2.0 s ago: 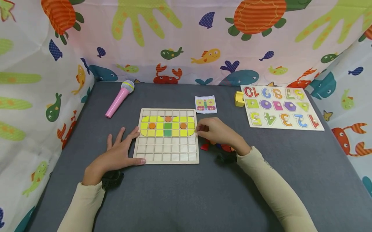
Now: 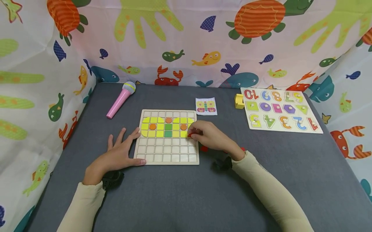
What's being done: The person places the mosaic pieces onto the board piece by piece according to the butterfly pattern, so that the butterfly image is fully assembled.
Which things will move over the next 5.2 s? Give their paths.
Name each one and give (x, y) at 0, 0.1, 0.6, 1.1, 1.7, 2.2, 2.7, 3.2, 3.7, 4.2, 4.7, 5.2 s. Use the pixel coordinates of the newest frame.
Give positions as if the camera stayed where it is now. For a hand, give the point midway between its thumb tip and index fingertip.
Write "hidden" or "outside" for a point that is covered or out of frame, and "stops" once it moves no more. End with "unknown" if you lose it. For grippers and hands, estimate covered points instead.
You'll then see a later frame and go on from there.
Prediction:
red quarter-circle tile: (190, 136) (185, 137) (163, 140) (145, 140) stops
right hand: (191, 136) (187, 136) (165, 139) (148, 139) (144, 140) (144, 140) (148, 140) (166, 136) (197, 133) (223, 134) (224, 137) (224, 138)

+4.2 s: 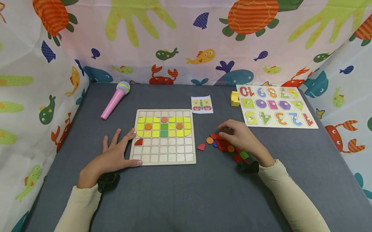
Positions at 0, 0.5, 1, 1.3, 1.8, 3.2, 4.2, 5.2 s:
red square tile: (220, 137) (220, 136) (219, 136) (220, 135) (221, 134) (166, 137) (146, 142) (146, 142)
right hand: (219, 133) (220, 135) (220, 137) (220, 136) (220, 134) (170, 136) (150, 139) (151, 142)

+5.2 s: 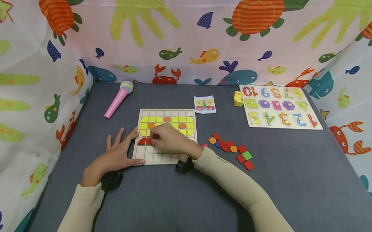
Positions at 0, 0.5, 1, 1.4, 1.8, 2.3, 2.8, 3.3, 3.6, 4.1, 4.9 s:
red square tile: (242, 149) (242, 149) (242, 149) (242, 149) (242, 149) (241, 148) (242, 147) (229, 142) (216, 141) (189, 137) (162, 136)
right hand: (154, 141) (178, 137) (211, 137) (232, 139) (241, 144) (242, 149) (242, 147) (231, 141) (216, 139) (190, 136) (165, 135)

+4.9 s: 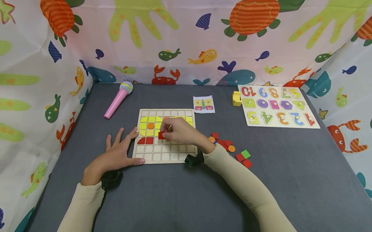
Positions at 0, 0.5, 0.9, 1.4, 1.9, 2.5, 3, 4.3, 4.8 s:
right hand: (165, 134) (160, 137) (159, 138) (160, 138) (164, 139) (191, 136) (219, 137) (246, 154) (247, 155)

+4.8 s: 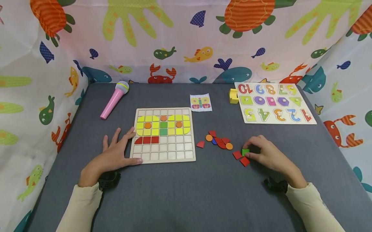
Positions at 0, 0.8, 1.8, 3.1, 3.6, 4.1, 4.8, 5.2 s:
green square tile: (245, 152) (219, 142) (167, 137) (162, 140) stops
right hand: (245, 152) (219, 141) (170, 136) (166, 139) (176, 132) (199, 129) (234, 139) (242, 146)

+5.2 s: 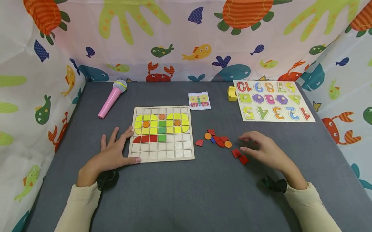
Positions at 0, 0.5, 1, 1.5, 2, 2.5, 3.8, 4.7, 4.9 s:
red square tile: (244, 159) (242, 160) (242, 157) (242, 156) (242, 156) (232, 154) (175, 136) (169, 137) (169, 138)
right hand: (240, 144) (240, 151) (239, 153) (241, 157) (240, 158) (234, 153) (178, 134) (172, 135) (172, 136)

